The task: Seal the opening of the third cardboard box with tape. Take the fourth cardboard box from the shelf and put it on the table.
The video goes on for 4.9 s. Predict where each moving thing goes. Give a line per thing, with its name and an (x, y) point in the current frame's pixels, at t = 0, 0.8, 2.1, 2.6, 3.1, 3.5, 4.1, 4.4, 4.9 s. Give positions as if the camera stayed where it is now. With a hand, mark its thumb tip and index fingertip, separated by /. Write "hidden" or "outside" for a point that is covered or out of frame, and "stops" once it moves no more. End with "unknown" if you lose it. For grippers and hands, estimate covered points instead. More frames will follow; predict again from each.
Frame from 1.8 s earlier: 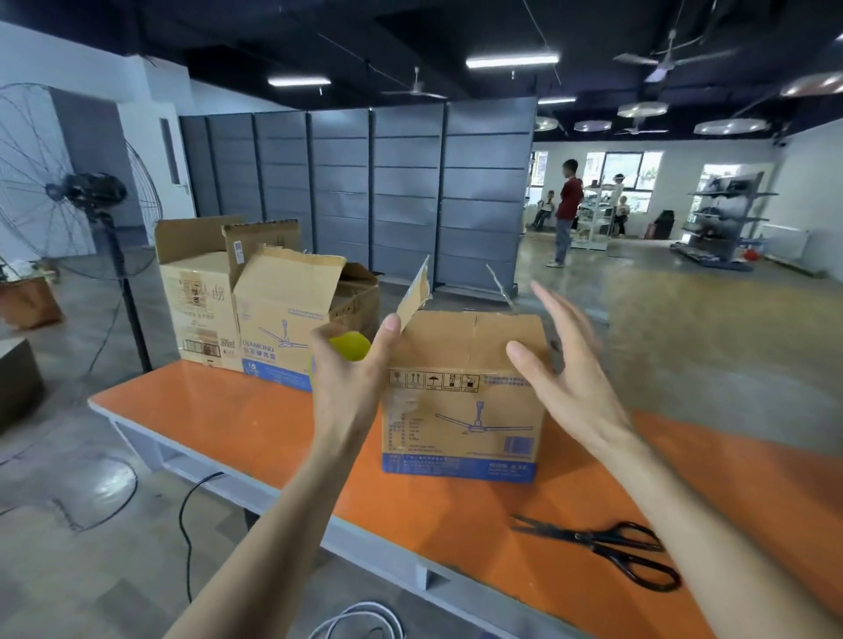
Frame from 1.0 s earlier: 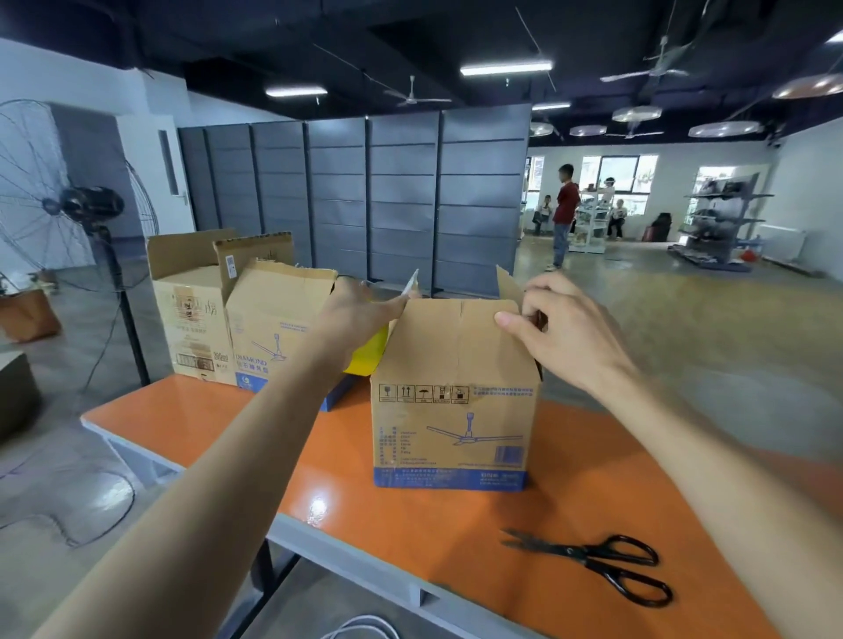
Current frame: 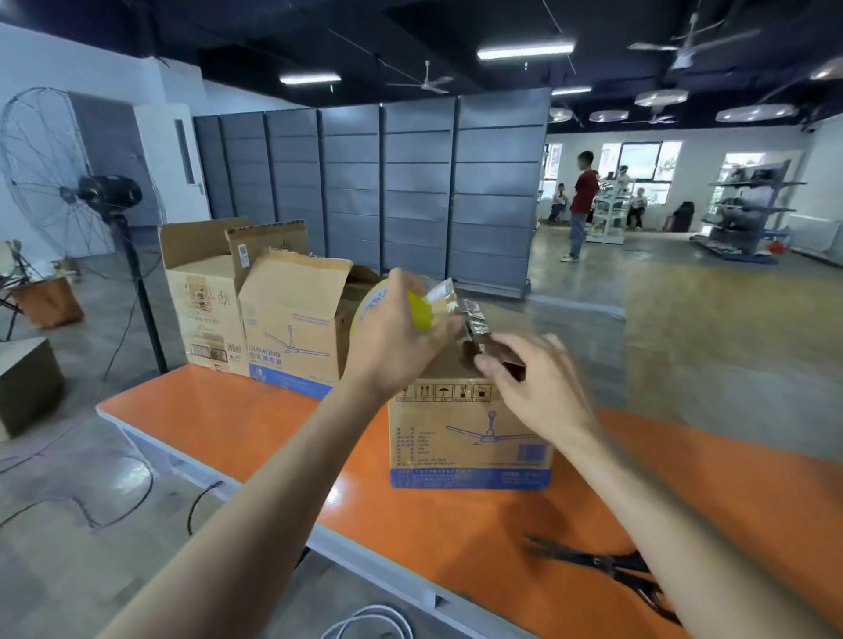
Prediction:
brown and blue cardboard box with taped flaps: (470, 408) (427, 388) (413, 353) (422, 359) stops
yellow tape roll: (393, 314) (332, 362) hidden (409, 445) (514, 486) (521, 488) (537, 509) (534, 519) (534, 519)
left hand: (461, 310)/(424, 294) (373, 355)/(353, 343) unknown
right hand: (482, 357)/(493, 334) (439, 378)/(455, 338) (441, 423)/(464, 395) (525, 495)/(522, 460) (629, 566)/(629, 522) (602, 550)/(604, 522) (681, 593)/(662, 564) (710, 599)/(701, 552) outside

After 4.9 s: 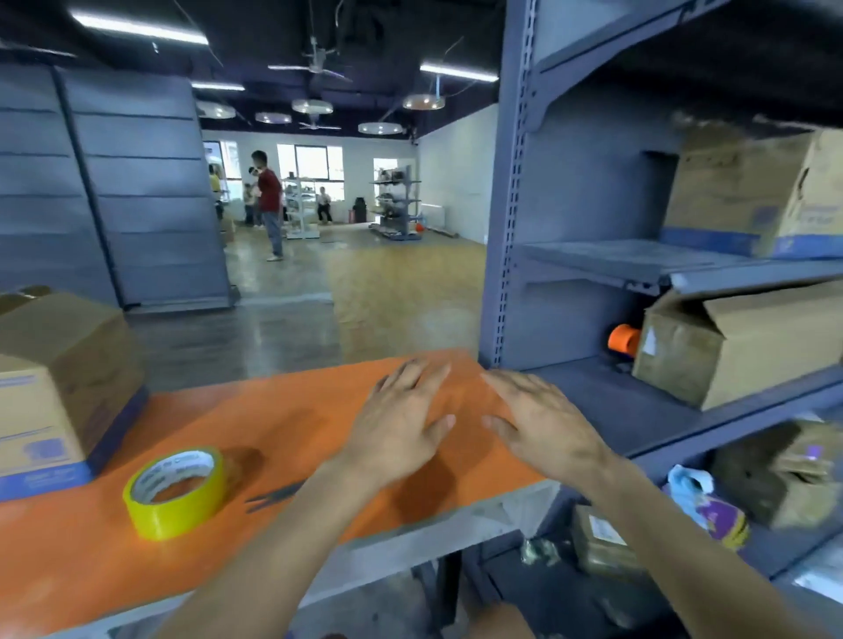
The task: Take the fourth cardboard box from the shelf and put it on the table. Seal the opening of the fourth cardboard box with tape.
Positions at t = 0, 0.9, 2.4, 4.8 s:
brown and blue cardboard box with torn edge: (751, 191) (751, 191) (545, 183) (349, 344)
left hand: (454, 409)/(449, 353) (774, 197)/(769, 154) (640, 83)/(616, 99) (308, 354)/(285, 324)
right hand: (486, 411)/(483, 363) outside (603, 216)/(656, 119) (386, 386)/(401, 381)

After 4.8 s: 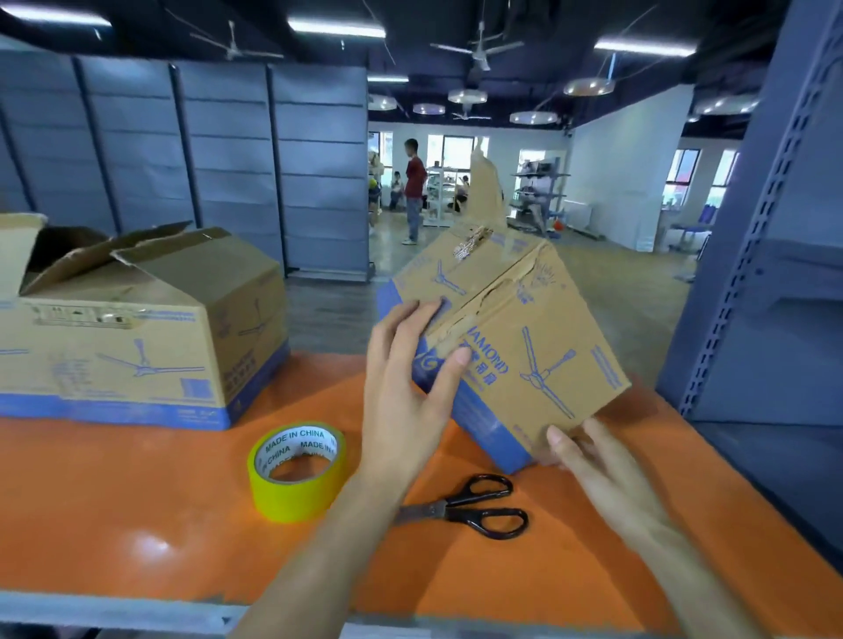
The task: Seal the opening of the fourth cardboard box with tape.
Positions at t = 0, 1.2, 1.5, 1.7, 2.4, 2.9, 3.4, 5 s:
yellow tape roll: (298, 470) (298, 470) (298, 470) (298, 470) (298, 470) (298, 470) (298, 470) (271, 574)
brown and blue cardboard box with torn edge: (501, 343) (520, 365) (509, 365) (510, 366) (513, 366) (512, 365) (514, 369) (508, 361)
left hand: (462, 348)/(439, 304) (478, 327)/(498, 290) (503, 327)/(509, 285) (520, 313)/(522, 283) (515, 307)/(522, 285) (515, 309)/(520, 286) (515, 310)/(515, 282) (488, 318)/(502, 282)
right hand: (558, 413)/(567, 406) (602, 324)/(590, 289) (585, 332)/(590, 282) (590, 332)/(592, 288) (599, 328)/(601, 289) (591, 330)/(596, 288) (479, 431)/(456, 424) (336, 490)/(343, 468)

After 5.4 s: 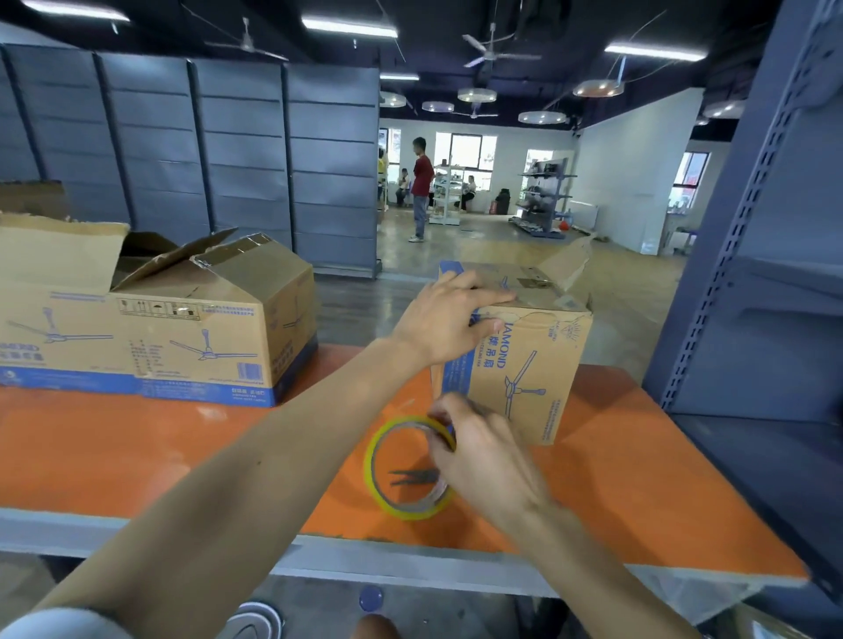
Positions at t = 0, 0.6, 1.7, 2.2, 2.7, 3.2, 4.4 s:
yellow tape roll: (411, 468) (580, 427) (646, 346) (626, 359) (619, 397) (588, 372) (621, 346)
left hand: (497, 322)/(509, 291) (518, 324)/(532, 300) (592, 311)/(591, 314) (582, 304)/(587, 309) (580, 288)/(583, 293) (581, 286)/(583, 293) (582, 272)/(557, 276)
right hand: (428, 430)/(427, 412) (578, 417)/(574, 387) (587, 354)/(627, 332) (599, 344)/(614, 318) (600, 345)/(575, 355) (590, 384)/(581, 341) (581, 356)/(570, 345)

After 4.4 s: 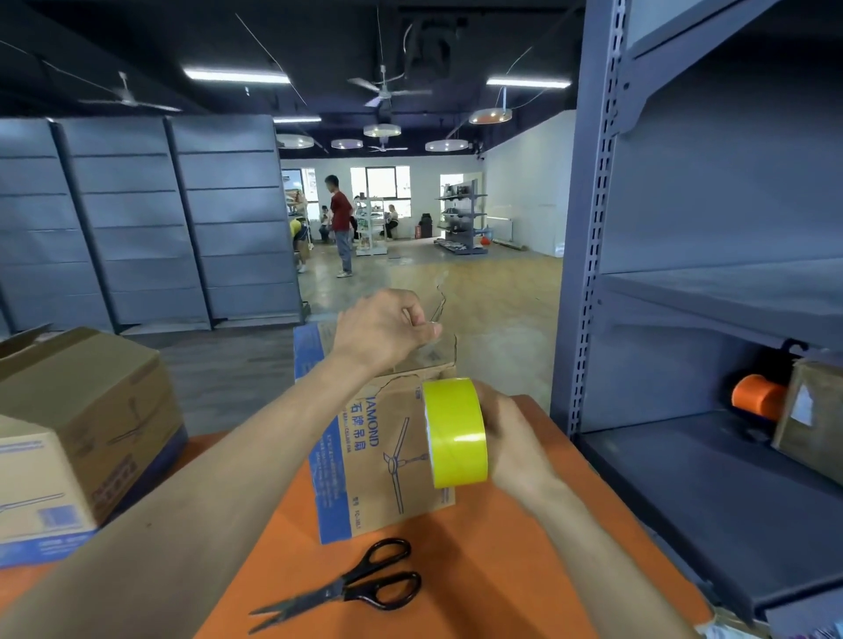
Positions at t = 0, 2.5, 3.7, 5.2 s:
yellow tape roll: (454, 432) (450, 446) (454, 447) (452, 478)
left hand: (442, 324)/(416, 332) (438, 325)/(436, 332) (458, 365)/(440, 384) (447, 411)/(448, 366)
right hand: (453, 419)/(438, 410) (448, 416)/(434, 416) (444, 405)/(447, 388) (445, 428)/(456, 415)

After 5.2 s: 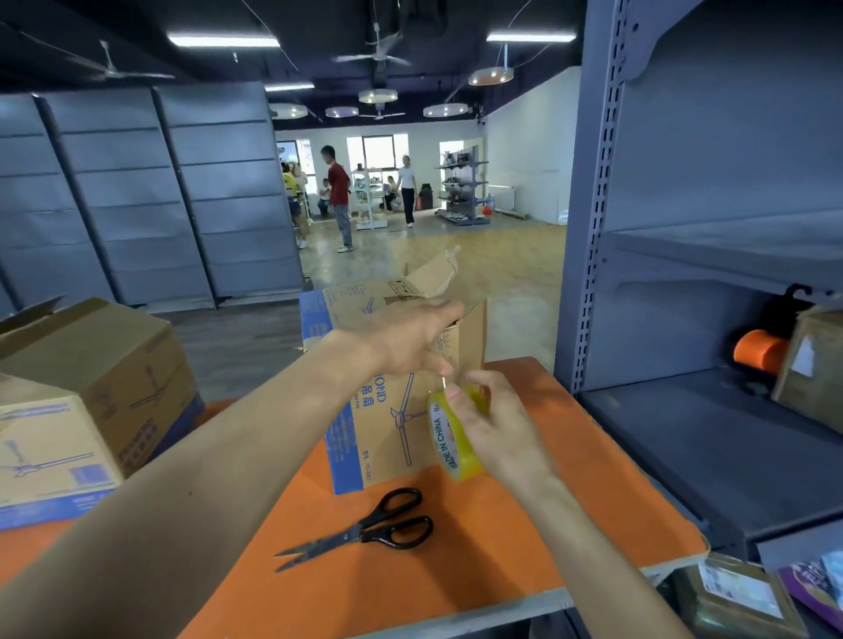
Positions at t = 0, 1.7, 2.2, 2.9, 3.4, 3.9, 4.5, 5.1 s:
yellow tape roll: (460, 430) (409, 435) (381, 444) (379, 449) (379, 443) (381, 442) (378, 447) (329, 450)
black-handled scissors: (360, 531) (401, 541) (507, 461) (470, 396) (468, 508) (444, 513) stops
brown and blue cardboard box with torn edge: (389, 382) (373, 370) (373, 370) (373, 370) (373, 370) (373, 370) (361, 369) (366, 372)
left hand: (453, 368)/(453, 326) (409, 402)/(408, 388) (399, 386)/(388, 397) (398, 390)/(382, 396) (395, 385)/(384, 394) (393, 379)/(382, 396) (400, 382)/(381, 404) (347, 381)/(342, 394)
right hand: (452, 383)/(462, 372) (435, 542)/(420, 526) (543, 460)/(511, 456) (484, 423)/(464, 396) (494, 517)/(481, 506) (443, 430)/(427, 430) (384, 343)/(388, 321) (374, 345)/(389, 324)

